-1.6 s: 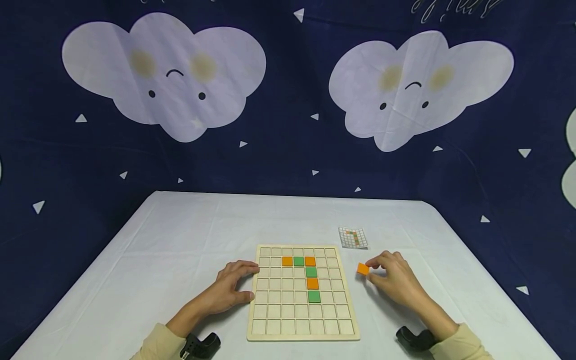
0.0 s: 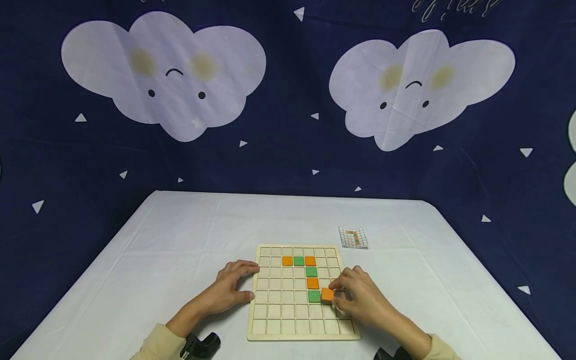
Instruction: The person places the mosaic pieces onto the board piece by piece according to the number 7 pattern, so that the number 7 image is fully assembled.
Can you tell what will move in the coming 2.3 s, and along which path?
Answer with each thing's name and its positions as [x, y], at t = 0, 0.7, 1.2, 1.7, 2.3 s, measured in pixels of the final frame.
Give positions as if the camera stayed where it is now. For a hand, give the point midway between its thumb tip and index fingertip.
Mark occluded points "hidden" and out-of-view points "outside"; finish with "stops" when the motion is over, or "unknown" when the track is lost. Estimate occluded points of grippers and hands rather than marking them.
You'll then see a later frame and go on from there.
orange square mosaic tile: [328, 294] [320, 305] [317, 310] stops
right hand: [333, 297] [324, 308] [321, 312] [319, 312] [323, 306]

